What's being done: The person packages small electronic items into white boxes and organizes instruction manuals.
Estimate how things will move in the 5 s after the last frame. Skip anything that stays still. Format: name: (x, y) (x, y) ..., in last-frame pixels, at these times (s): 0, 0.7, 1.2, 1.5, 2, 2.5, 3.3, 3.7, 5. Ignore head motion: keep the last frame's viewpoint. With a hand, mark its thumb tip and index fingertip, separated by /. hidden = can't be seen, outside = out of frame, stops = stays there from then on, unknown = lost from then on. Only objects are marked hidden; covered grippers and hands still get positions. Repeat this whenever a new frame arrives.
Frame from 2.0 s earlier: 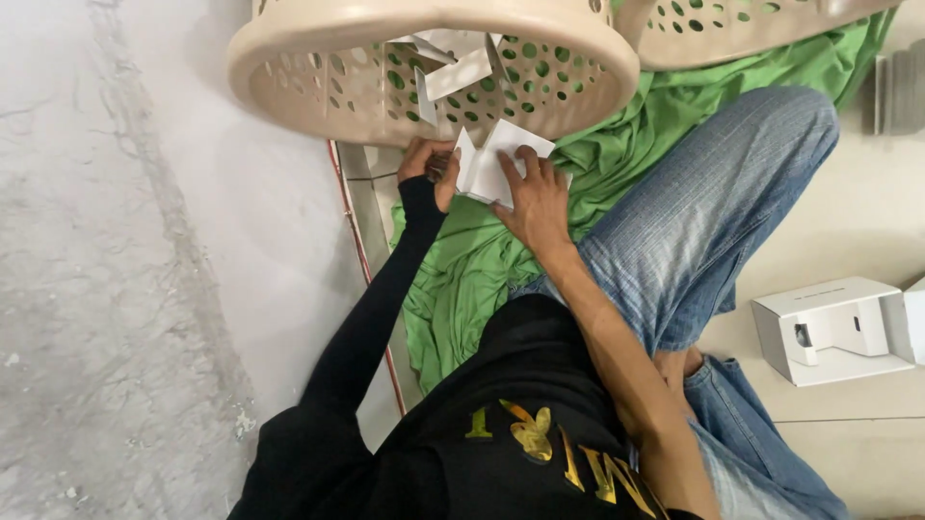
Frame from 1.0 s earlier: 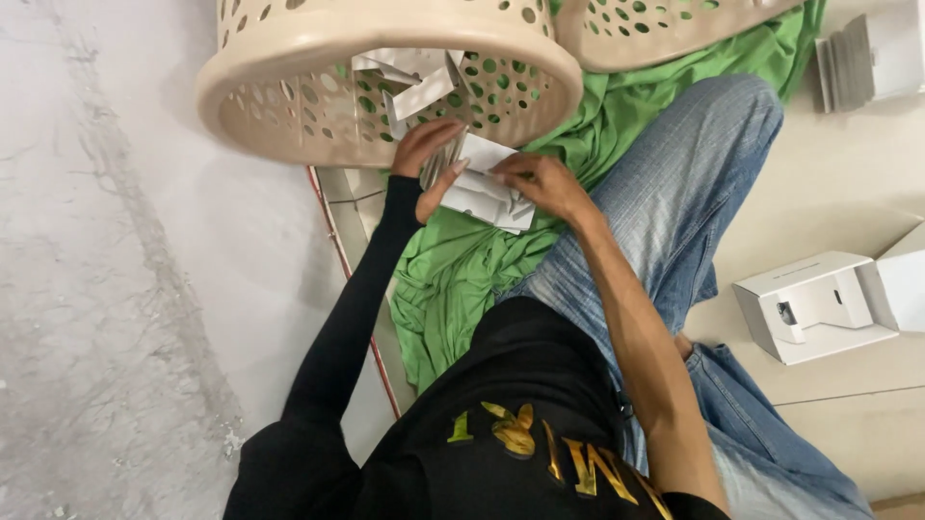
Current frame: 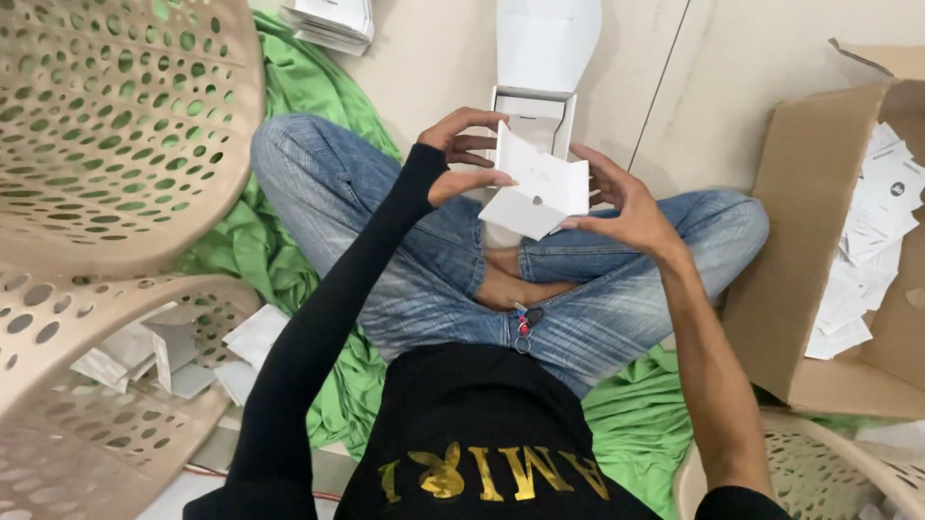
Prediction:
white product box: (532, 123) (532, 123) (532, 123) (532, 123) (523, 103) (518, 108) (504, 164) (515, 184) hidden
white cardboard insert with round hole: (536, 185) (534, 125) (540, 108) (525, 112) (520, 99) (515, 107) hidden hidden hidden
left hand: (505, 179)/(505, 118) (508, 131)/(502, 75) (517, 134)/(513, 65) (498, 138)/(493, 69) (507, 111)/(473, 22) (497, 73)/(491, 8) (480, 187)/(479, 109) (465, 210)/(494, 128) (419, 71)/(419, 3)
right hand: (567, 227)/(571, 148) (563, 155)/(571, 93) (562, 141)/(574, 69) (546, 142)/(563, 71) (539, 100)/(581, 35) (564, 78)/(596, 32) (522, 214)/(534, 130) (538, 223)/(543, 142) (481, 159)/(488, 112)

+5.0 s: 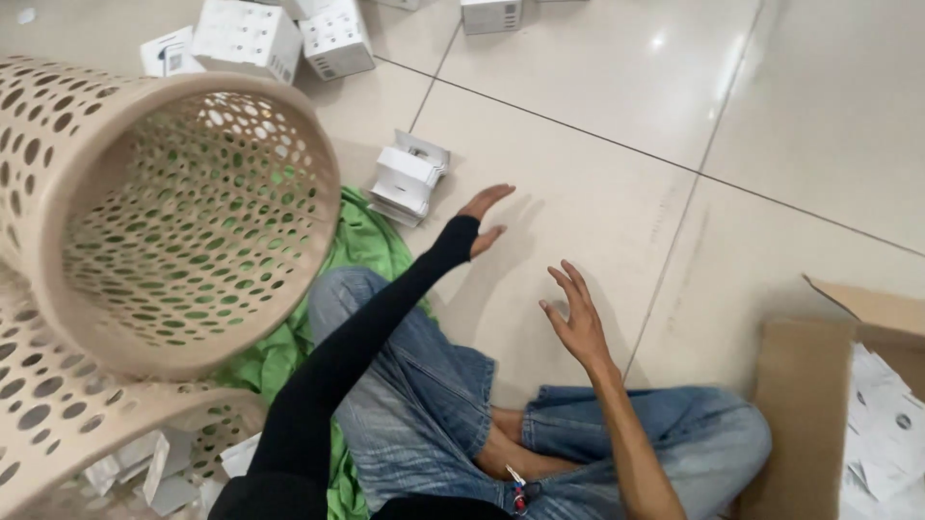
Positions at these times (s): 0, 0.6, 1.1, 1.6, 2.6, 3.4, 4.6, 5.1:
white product box: (337, 40) (332, 7) (486, 195) (527, 284) (546, 303) (566, 283) stops
left hand: (501, 231)/(509, 189) (366, 40)/(302, 32) (456, 178)/(458, 159) (525, 250)/(519, 248) (508, 301)/(494, 260) (896, 387)/(924, 340) outside outside
right hand: (542, 302)/(552, 267) (468, 250)/(473, 228) (495, 266)/(561, 215) (556, 325)/(561, 318) (586, 317)/(595, 275) outside outside (870, 383)/(875, 371)

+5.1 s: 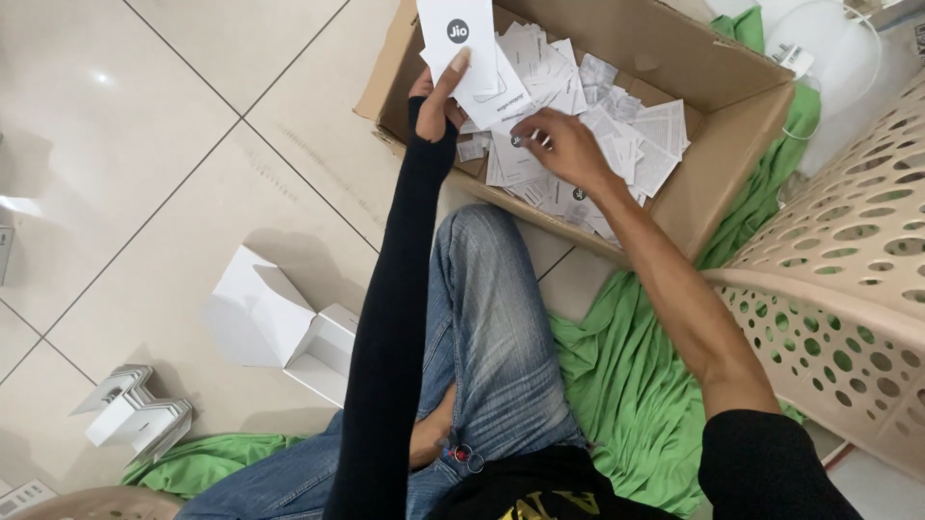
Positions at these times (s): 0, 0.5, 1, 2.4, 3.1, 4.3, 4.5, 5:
bunch of white Jio manuals: (465, 51) (441, 154) (367, 398) (340, 503) hidden hidden hidden hidden
folded white cardboard insert: (124, 413) (124, 413) (124, 413) (352, 443) (364, 470) outside stops
white cardboard insert with round hole: hidden hidden outside outside outside outside outside (386, 446)
left hand: (465, 71)/(464, 57) (431, 166)/(424, 137) (378, 362)/(366, 342) (310, 432)/(342, 412) (349, 474)/(326, 459) outside outside (366, 517)/(310, 486)
right hand: (522, 146)/(515, 134) (513, 131)/(511, 121) (411, 365)/(409, 359) (373, 508)/(328, 519) (377, 436)/(352, 430) outside outside (420, 456)/(361, 421)

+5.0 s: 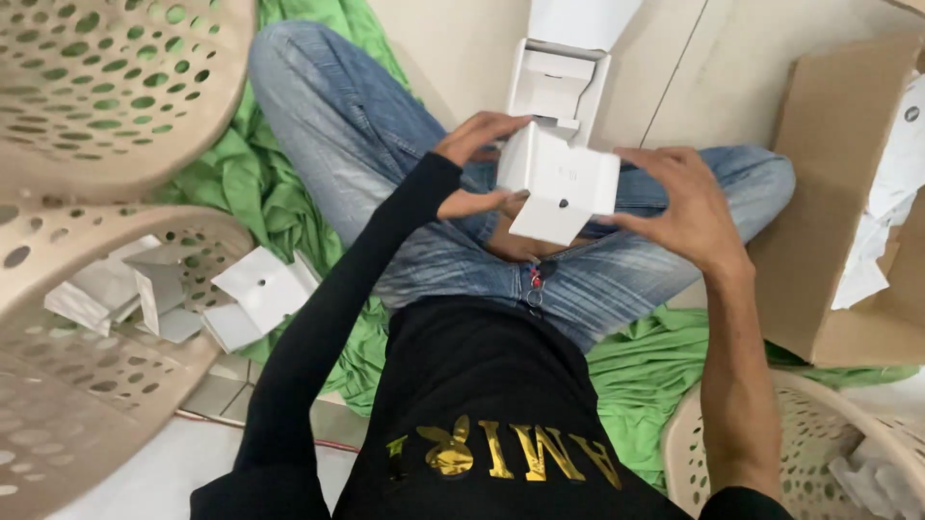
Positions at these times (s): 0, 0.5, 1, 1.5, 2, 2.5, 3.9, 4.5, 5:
white product box: (558, 90) (558, 90) (541, 118) (554, 126) (566, 139) (554, 182) hidden hidden hidden
white cardboard insert with round hole: (561, 182) (576, 110) (536, 108) (541, 117) (546, 128) hidden hidden hidden hidden
white product box: hidden hidden hidden hidden hidden hidden outside (555, 98) (557, 101)
left hand: (506, 196)/(525, 119) (521, 133)/(553, 53) (524, 87)/(509, 14) (492, 128)/(514, 73) (528, 95)/(535, 40) (471, 174)/(518, 123) outside (509, 117)/(497, 89) (521, 108)/(517, 127)
right hand: (605, 225)/(619, 147) (603, 153)/(632, 77) (565, 87)/(597, 42) (574, 124)/(579, 95) (598, 130)/(608, 117) (593, 217)/(594, 151) outside (560, 141)/(581, 125) (581, 123)/(596, 106)

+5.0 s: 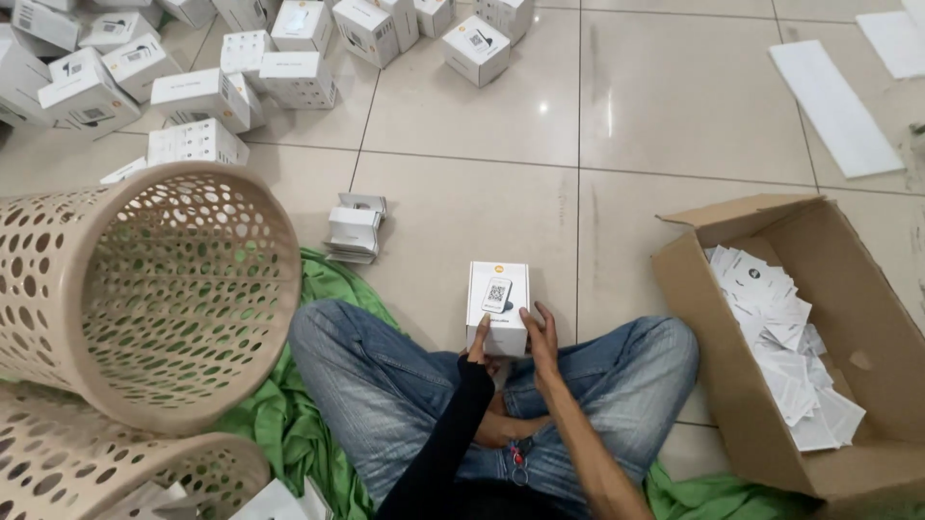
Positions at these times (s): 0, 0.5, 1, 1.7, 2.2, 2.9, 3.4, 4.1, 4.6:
white product box: (497, 306) (502, 323) (482, 355) stops
bunch of white Jio manuals: hidden hidden (786, 279) (769, 286) (795, 248) (803, 248) (691, 238) (608, 334) (541, 384)
small clear plastic packet: hidden hidden hidden hidden hidden hidden hidden (823, 344) (551, 367)
left hand: (487, 320)/(494, 334) (524, 298)/(505, 256) (624, 279)/(634, 240) (728, 293)/(741, 249) (786, 229)/(779, 230) (799, 242)/(800, 228) (708, 247)/(707, 226) (617, 339)/(615, 326) (523, 375)/(524, 360)
right hand: (523, 314)/(535, 303) (540, 359)/(548, 334) (802, 293)/(813, 281) (781, 296)/(815, 272) (815, 328)/(809, 322) (800, 297)/(802, 280) (821, 350)/(832, 318) (830, 339)/(833, 337) (559, 379)/(558, 363)

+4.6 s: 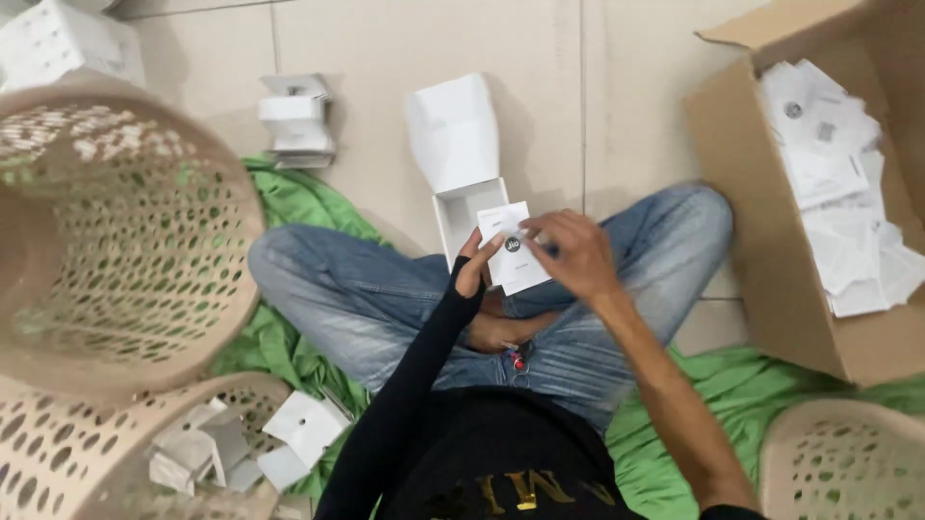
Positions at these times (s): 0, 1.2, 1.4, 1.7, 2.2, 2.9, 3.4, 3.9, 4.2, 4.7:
bunch of white Jio manuals: (513, 246) (430, 231) (415, 229) (415, 229) hidden hidden hidden hidden hidden hidden
small clear plastic packet: (520, 228) (446, 218) (434, 217) (434, 217) hidden hidden hidden hidden hidden hidden
folded white cardboard insert: (292, 116) (390, 267) (429, 308) (469, 284) (467, 221) (478, 192) stops
white cardboard insert with round hole: (305, 426) (305, 426) (305, 426) (305, 426) (305, 426) (289, 412) (300, 411) (416, 321) (474, 302) (485, 218)
left hand: (497, 238)/(500, 220) (400, 205)/(424, 203) (427, 238)/(446, 230) (411, 249)/(425, 240) (431, 211)/(428, 197) (262, 439)/(226, 433) (219, 463)/(187, 456) (323, 378)/(321, 316) (427, 319)/(427, 266) (419, 229)/(415, 179)
right hand: (527, 241)/(525, 224) (385, 267)/(337, 254) (419, 328)/(375, 288) (469, 273)/(462, 243) (459, 202)/(456, 181) (270, 419)/(238, 410) (257, 420)/(243, 426) (386, 355)/(359, 363) (491, 335)/(477, 286) (506, 224)/(489, 160)

